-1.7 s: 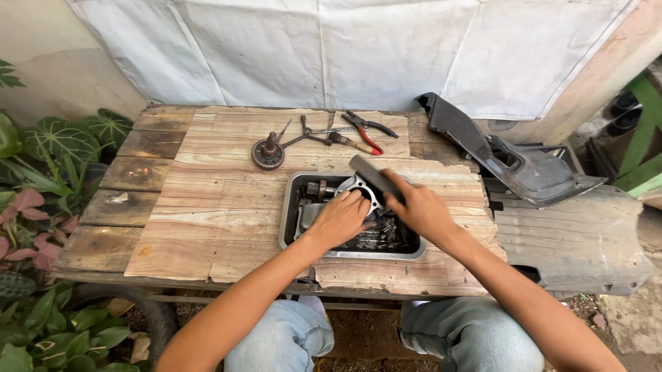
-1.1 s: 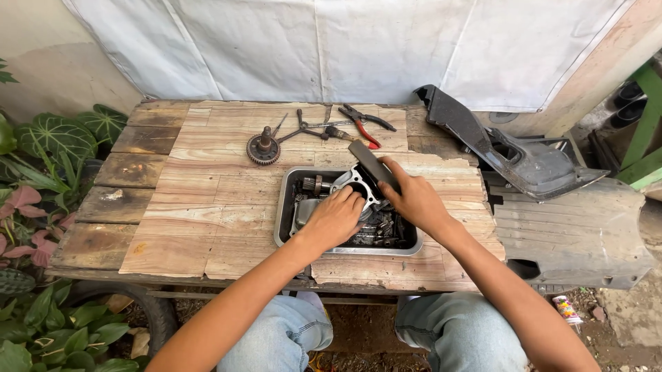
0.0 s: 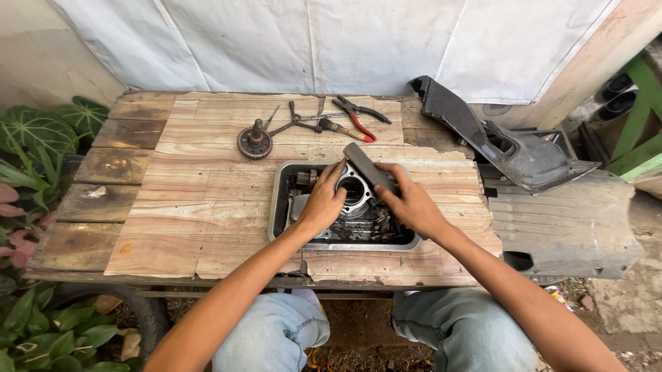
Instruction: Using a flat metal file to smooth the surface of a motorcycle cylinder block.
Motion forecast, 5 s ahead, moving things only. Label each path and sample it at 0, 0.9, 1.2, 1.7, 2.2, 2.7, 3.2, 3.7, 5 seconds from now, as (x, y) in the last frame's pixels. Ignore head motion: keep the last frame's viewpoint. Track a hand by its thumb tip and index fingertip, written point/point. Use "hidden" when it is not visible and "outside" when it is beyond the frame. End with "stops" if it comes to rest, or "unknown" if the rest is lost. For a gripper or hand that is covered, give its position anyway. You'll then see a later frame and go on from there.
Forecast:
flat grey metal file: (374, 176) (378, 166) (370, 175) (376, 171) (378, 170) stops
right hand: (370, 190)/(370, 164) (375, 181)/(373, 156) (372, 189)/(370, 164) (380, 185)/(379, 163) (379, 185)/(377, 161) (380, 185)/(379, 160) stops

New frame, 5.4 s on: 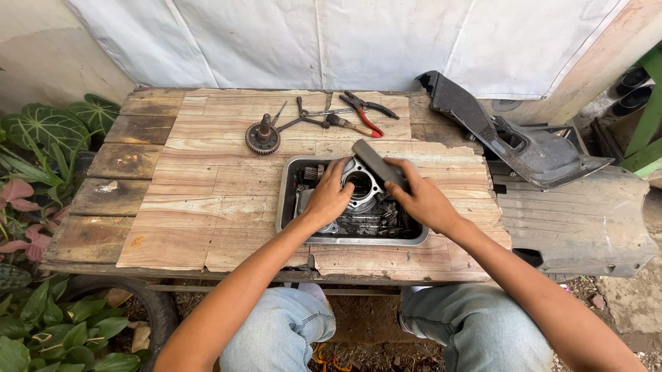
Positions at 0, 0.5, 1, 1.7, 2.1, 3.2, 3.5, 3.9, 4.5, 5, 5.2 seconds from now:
flat grey metal file: (382, 169) (380, 171) (379, 173) (386, 167) (384, 168) (378, 170) (374, 163) (366, 166) (381, 155) (383, 154) (373, 164)
left hand: (350, 187)/(353, 160) (350, 188)/(352, 161) (349, 187)/(350, 161) (349, 188)/(350, 160) (346, 186)/(345, 140) (349, 187)/(341, 158) (349, 188)/(337, 157) stops
right hand: (382, 186)/(380, 159) (378, 189)/(376, 163) (381, 190)/(379, 162) (384, 186)/(380, 158) (387, 184)/(384, 157) (382, 185)/(378, 158) (379, 176)/(377, 152) (373, 181)/(366, 157) (387, 170)/(385, 146) (388, 172)/(384, 145) (379, 176)/(374, 153)

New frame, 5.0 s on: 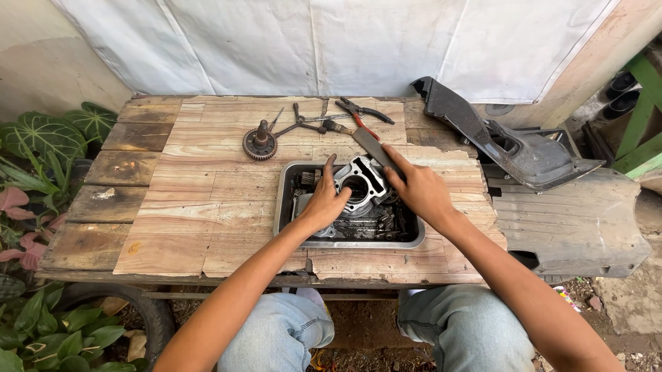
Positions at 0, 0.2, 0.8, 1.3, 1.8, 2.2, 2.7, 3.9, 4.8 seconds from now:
flat grey metal file: (381, 156) (371, 166) (371, 160) (368, 164) (379, 165) (376, 168) (366, 166) (381, 153) (379, 154)
left hand: (347, 190)/(335, 153) (348, 191)/(336, 155) (347, 190)/(332, 153) (347, 190)/(333, 153) (346, 190)/(330, 152) (347, 191)/(332, 152) (347, 191)/(332, 156) (346, 192)/(342, 168) (346, 193)/(343, 167)
right hand: (386, 173)/(382, 147) (377, 178)/(372, 155) (377, 175)/(374, 151) (375, 180)/(369, 154) (391, 195)/(397, 169) (389, 205)/(389, 161) (376, 191)/(373, 163) (388, 180)/(387, 149) (389, 183)/(386, 152)

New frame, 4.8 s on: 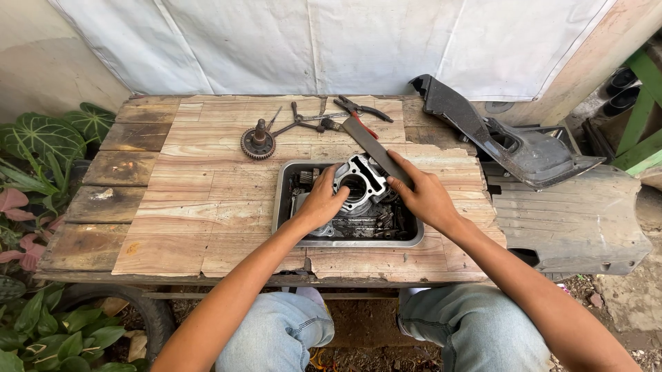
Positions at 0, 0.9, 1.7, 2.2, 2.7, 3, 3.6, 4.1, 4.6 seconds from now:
flat grey metal file: (378, 153) (371, 159) (372, 161) (362, 158) (370, 159) (366, 154) (373, 154) (371, 157) (382, 162)
left hand: (345, 192)/(342, 166) (345, 192)/(341, 167) (344, 191)/(342, 164) (344, 191)/(344, 161) (343, 191)/(344, 162) (345, 192)/(346, 162) (350, 191)/(361, 161) stops
right hand: (387, 182)/(385, 151) (382, 185)/(379, 156) (381, 185)/(378, 158) (375, 183)/(372, 157) (384, 186)/(379, 158) (376, 181)/(372, 153) (382, 180)/(379, 154) (383, 184)/(379, 157) (395, 190)/(391, 162)

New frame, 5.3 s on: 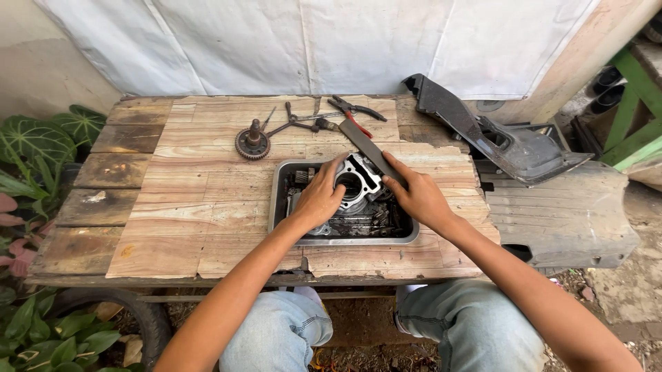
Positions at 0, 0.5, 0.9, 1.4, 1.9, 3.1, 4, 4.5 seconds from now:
flat grey metal file: (372, 154) (381, 161) (372, 149) (371, 149) (365, 151) (360, 157) (367, 155) (359, 157)
left hand: (342, 186)/(350, 154) (338, 186)/(338, 158) (342, 186)/(343, 159) (341, 187)/(342, 160) (338, 187)/(327, 151) (337, 187)/(337, 154) (337, 188)/(335, 159) (337, 188)/(335, 162)
right hand: (383, 180)/(381, 154) (391, 186)/(389, 160) (379, 176)/(378, 148) (377, 177)/(377, 148) (373, 178)/(371, 150) (368, 182)/(365, 155) (367, 181)/(372, 149) (367, 185)/(366, 155)

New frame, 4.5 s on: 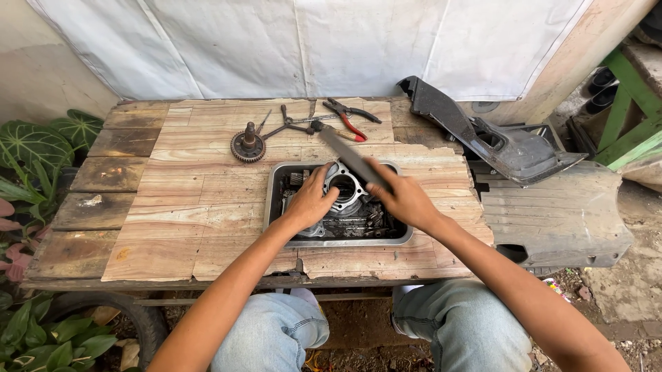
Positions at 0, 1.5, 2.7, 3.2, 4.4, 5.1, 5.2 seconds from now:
right hand: (363, 187)/(362, 158) (363, 184)/(358, 158) (366, 177)/(363, 152) (368, 174)/(368, 149) (366, 177)/(364, 152) (369, 176)/(368, 151) (364, 182)/(360, 158)

